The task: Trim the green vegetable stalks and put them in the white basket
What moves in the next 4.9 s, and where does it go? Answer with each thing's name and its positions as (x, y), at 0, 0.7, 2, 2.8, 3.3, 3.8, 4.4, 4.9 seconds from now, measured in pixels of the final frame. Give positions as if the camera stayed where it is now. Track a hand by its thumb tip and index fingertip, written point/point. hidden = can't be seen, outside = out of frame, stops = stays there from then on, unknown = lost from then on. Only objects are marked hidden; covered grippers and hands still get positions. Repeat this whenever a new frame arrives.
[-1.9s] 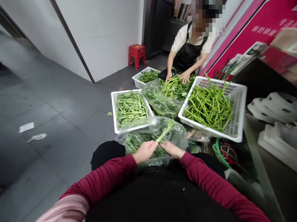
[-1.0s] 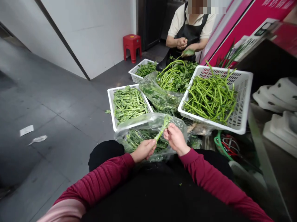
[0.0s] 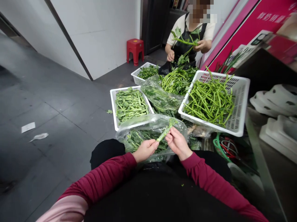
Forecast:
green vegetable stalk: hidden hidden hidden (155, 137) (163, 135) (147, 135) (156, 143) (155, 144)
right hand: (168, 130)/(169, 133) (170, 131)/(172, 131) (171, 132)/(170, 129) (168, 132)/(167, 134) (169, 133)/(172, 141) (159, 149)/(160, 148) (164, 132)/(167, 138) (160, 141)/(159, 142)

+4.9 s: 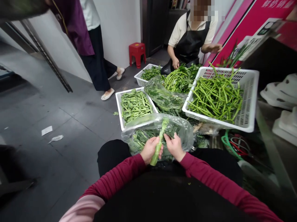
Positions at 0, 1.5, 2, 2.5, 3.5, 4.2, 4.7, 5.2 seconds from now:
green vegetable stalk: (160, 141) (143, 100) hidden hidden hidden hidden hidden hidden
green vegetable stalk: hidden hidden hidden hidden (156, 145) (165, 138) (162, 139) (165, 145)
right hand: (163, 137)/(163, 138) (168, 137)/(167, 134) (171, 134)/(169, 132) (172, 137)/(171, 136) (161, 153)/(161, 153) (170, 128)/(172, 132) (167, 135)/(172, 139) (169, 132)/(171, 134)

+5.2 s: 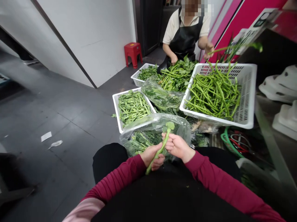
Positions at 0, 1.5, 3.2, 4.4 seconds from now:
thick green vegetable stalk: hidden hidden (147, 143) (134, 121)
right hand: (165, 134)/(167, 136) (173, 133)/(173, 128) (165, 139)/(170, 139) (167, 140)/(168, 139)

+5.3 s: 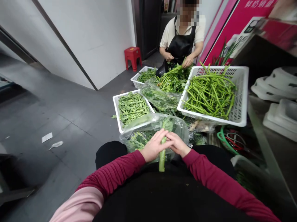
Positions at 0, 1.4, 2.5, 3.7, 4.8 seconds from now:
thick green vegetable stalk: (163, 146) (149, 132) (152, 128) (165, 147) (158, 144)
left hand: (164, 145)/(169, 138) (152, 132)/(154, 138) (152, 131)/(156, 142) (160, 146)/(157, 161) (156, 145)/(157, 157)
right hand: (165, 132)/(169, 138) (158, 138)/(163, 146) unknown

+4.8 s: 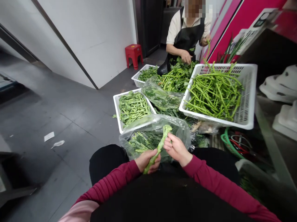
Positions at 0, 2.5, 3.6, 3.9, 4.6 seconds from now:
bunch of leafy green stalks: hidden hidden (157, 135) (155, 135) (147, 132)
left hand: (157, 149)/(157, 162) (148, 135)/(147, 134) (158, 152)/(154, 148) (161, 147)/(155, 145) (149, 137)/(150, 139)
right hand: (167, 133)/(170, 137) (167, 128)/(167, 132) (163, 135)/(167, 140) (165, 135)/(168, 141) (164, 142)/(168, 143)

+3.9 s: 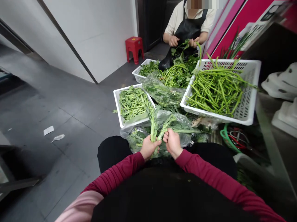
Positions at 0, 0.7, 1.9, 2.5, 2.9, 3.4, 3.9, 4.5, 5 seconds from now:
bunch of leafy green stalks: (157, 128) (149, 126) (138, 127) (152, 135) (151, 130) (152, 122) (148, 127) (153, 134) (153, 134)
left hand: (163, 140)/(157, 139) (151, 131)/(152, 133) (143, 127)/(143, 130) (151, 139)/(154, 141) (156, 139)/(154, 136) (154, 139)/(152, 135) (154, 135)/(150, 133) (153, 137)/(154, 137) (152, 139)/(154, 139)
right hand: (167, 128)/(170, 134) (164, 136)/(169, 136) (164, 138)/(165, 135) (163, 128)/(167, 132) (161, 132)/(163, 137) (161, 127)/(161, 127) (161, 135)/(161, 136) (169, 123)/(172, 125) (168, 127)/(170, 128)

